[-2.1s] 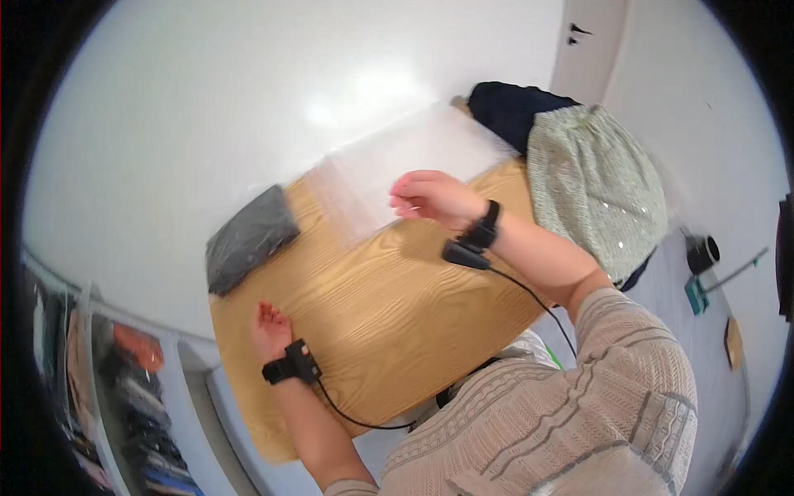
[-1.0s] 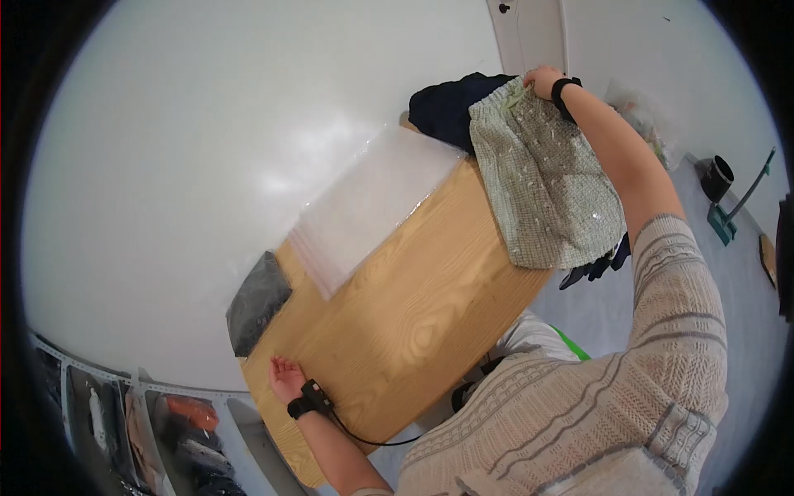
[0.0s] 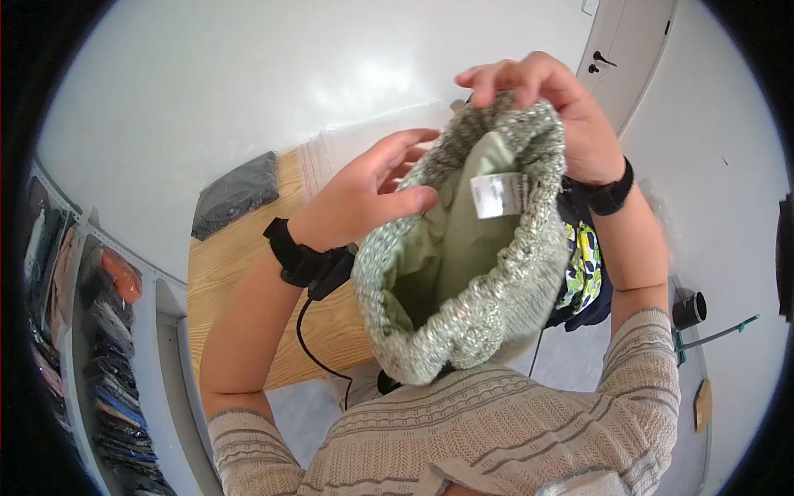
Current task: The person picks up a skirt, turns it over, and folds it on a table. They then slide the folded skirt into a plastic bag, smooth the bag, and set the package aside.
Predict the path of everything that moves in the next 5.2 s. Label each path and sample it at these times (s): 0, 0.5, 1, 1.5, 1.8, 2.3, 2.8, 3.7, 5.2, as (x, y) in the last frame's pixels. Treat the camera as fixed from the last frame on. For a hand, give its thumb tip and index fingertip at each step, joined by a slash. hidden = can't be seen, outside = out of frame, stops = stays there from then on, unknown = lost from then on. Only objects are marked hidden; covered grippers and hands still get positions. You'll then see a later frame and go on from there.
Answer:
light green sequined tweed skirt: (465, 248) (393, 250) (401, 200) (351, 152) (347, 164) (374, 165) (315, 119) (332, 217) (372, 263)
left hand: (430, 189)/(430, 133) (325, 151)/(335, 129) (245, 87)/(250, 71) (223, 69)/(229, 76) (271, 49)/(292, 41) (311, 115)/(309, 86) (182, 64)/(191, 53) (168, 154)/(170, 169) (285, 181)/(280, 170)
right hand: (517, 126)/(512, 108) (486, 135)/(447, 127) (472, 125)/(474, 104) (448, 72)/(443, 51) (388, 65)/(358, 24) outside outside (463, 61)/(481, 73) (382, 152)/(386, 147)

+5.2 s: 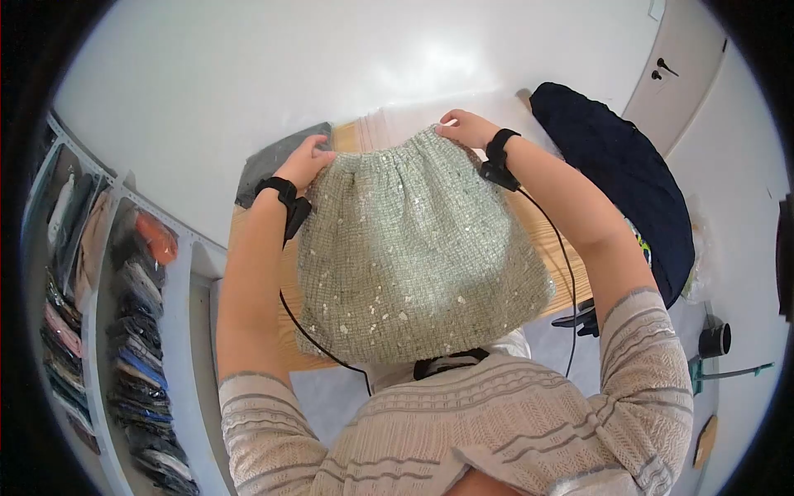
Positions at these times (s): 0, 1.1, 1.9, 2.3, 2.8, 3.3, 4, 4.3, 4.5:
light green sequined tweed skirt: (416, 248) (418, 257) (418, 257) (411, 262) (422, 256) (446, 250) (439, 261) (438, 259) (435, 270)
left hand: (332, 155)/(327, 143) (373, 213)/(373, 187) (248, 302)/(249, 290) (295, 253)/(305, 254) (347, 250)/(345, 208) (387, 321)/(388, 267) (413, 345)/(388, 288) (409, 369)/(384, 318) (400, 363)/(385, 325)
right hand: (436, 134)/(440, 130) (425, 199)/(413, 169) (534, 229)/(517, 219) (366, 201)/(354, 206) (383, 195)/(366, 207) (383, 194)/(369, 200) (393, 212)/(396, 212) (397, 208)/(399, 209) (427, 244)/(419, 247)

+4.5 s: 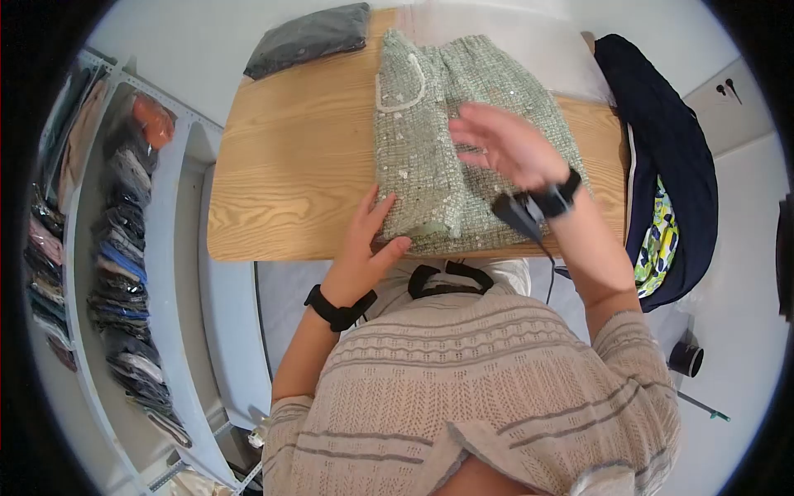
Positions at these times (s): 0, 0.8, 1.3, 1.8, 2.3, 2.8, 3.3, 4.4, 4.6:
light green sequined tweed skirt: (462, 151) (429, 138) (430, 136) (465, 136) (459, 141) (434, 137) (426, 141) (432, 160) (430, 161)
left hand: (405, 245)/(395, 198) (319, 225)/(335, 202) (334, 198)/(339, 185) (385, 213)/(393, 176) (404, 225)/(423, 199) (371, 229)/(402, 210) (374, 239)/(406, 218) (369, 214)/(382, 196) (398, 114)/(411, 97)
right hand: (467, 112)/(456, 115) (397, 198)/(375, 192) (383, 254)/(360, 216) (426, 187)/(409, 177) (379, 80)/(400, 69) (395, 51)/(396, 60) (374, 75)/(387, 77) (480, 82)/(488, 81) (465, 86)/(472, 80)

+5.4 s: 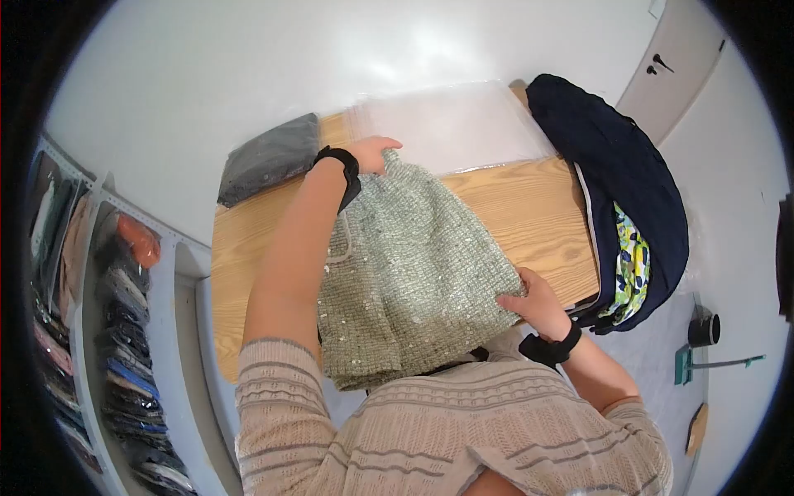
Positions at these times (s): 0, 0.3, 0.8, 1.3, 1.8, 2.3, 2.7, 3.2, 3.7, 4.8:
light green sequined tweed skirt: (409, 267) (406, 266) (398, 271) (394, 271) (395, 272) (398, 274) (401, 273) (405, 270) (404, 276) (393, 269)
left hand: (386, 172)/(398, 148) (378, 167)/(382, 149) (369, 161)/(372, 153) (370, 174)/(373, 153) (371, 162)/(366, 151) (373, 155)/(365, 134) (390, 197)/(373, 197) (384, 179)/(389, 183) (379, 180)/(380, 183) (364, 257)/(352, 235)
right hand: (500, 299)/(502, 276) (516, 294)/(518, 282) (503, 315)/(509, 307) (469, 352)/(456, 338) (472, 349)/(467, 338) (465, 353)/(457, 339) (467, 354)/(460, 344) (465, 358)/(459, 347) (445, 242)/(425, 224) (374, 172)/(356, 161)

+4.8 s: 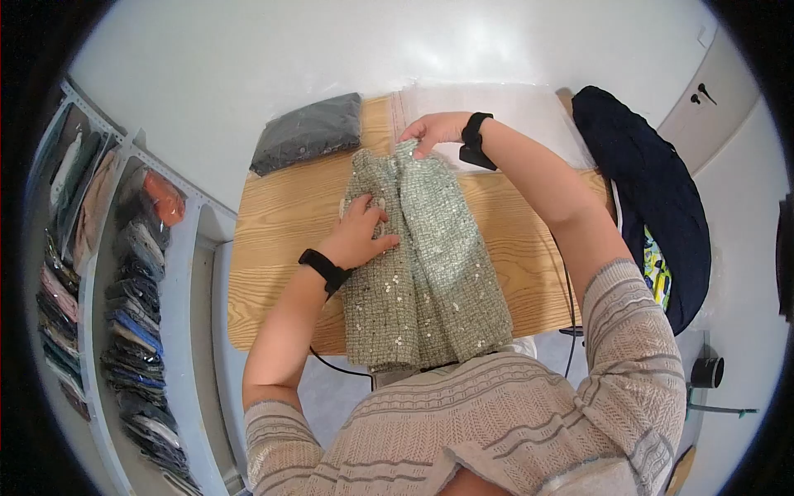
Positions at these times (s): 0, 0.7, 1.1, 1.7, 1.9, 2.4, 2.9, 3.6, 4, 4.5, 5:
light green sequined tweed skirt: (422, 258) (418, 255) (420, 259) (410, 268) (406, 269) (398, 276) (393, 272) (396, 272) (396, 272) (399, 266) (405, 267)
left hand: (394, 242)/(385, 218) (398, 251)/(377, 217) (400, 251)/(377, 218) (380, 375)/(383, 325) (370, 368)/(361, 330) (338, 354)/(334, 345) (350, 357)/(338, 345) (344, 341)/(334, 334) (342, 355)/(341, 343) (339, 357)/(345, 340) (353, 365)/(360, 349)
right hand: (416, 159)/(398, 146) (405, 156)/(412, 146) (441, 264)/(429, 231) (445, 363)/(429, 351) (429, 371)/(419, 365) (364, 378)/(346, 374) (364, 349)/(361, 339) (447, 361)/(430, 335) (436, 356)/(419, 345) (429, 362)/(415, 341) (451, 230)/(429, 195)

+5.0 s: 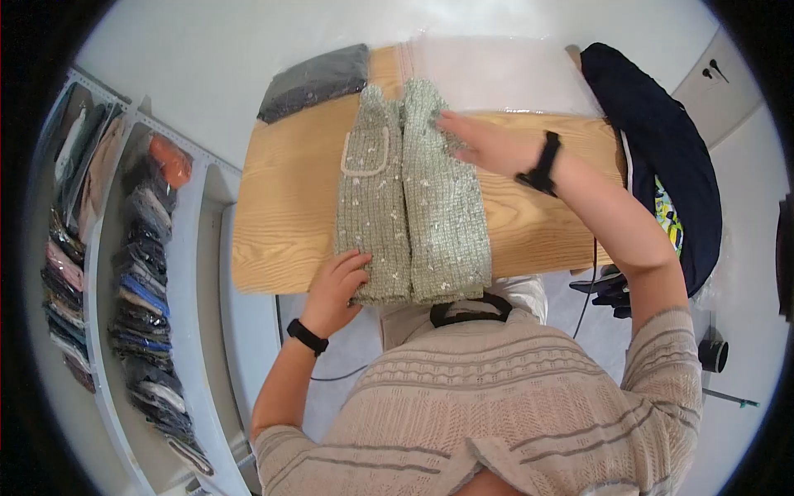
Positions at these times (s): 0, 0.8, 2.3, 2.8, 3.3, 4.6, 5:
light green sequined tweed skirt: (412, 196) (422, 221) (433, 252) (422, 243) (411, 181) stops
left hand: (357, 301)/(364, 281) (376, 330)/(394, 297) (363, 289)/(384, 270) (361, 285)/(382, 260) (360, 197)/(367, 187) (349, 141)/(361, 143) (360, 138)/(363, 152)
right hand: (458, 155)/(436, 122) (437, 230)/(407, 209) (490, 305)/(470, 271) (481, 261)/(455, 249) (456, 151)/(448, 162) (401, 134)/(408, 121) (383, 148)/(390, 112)

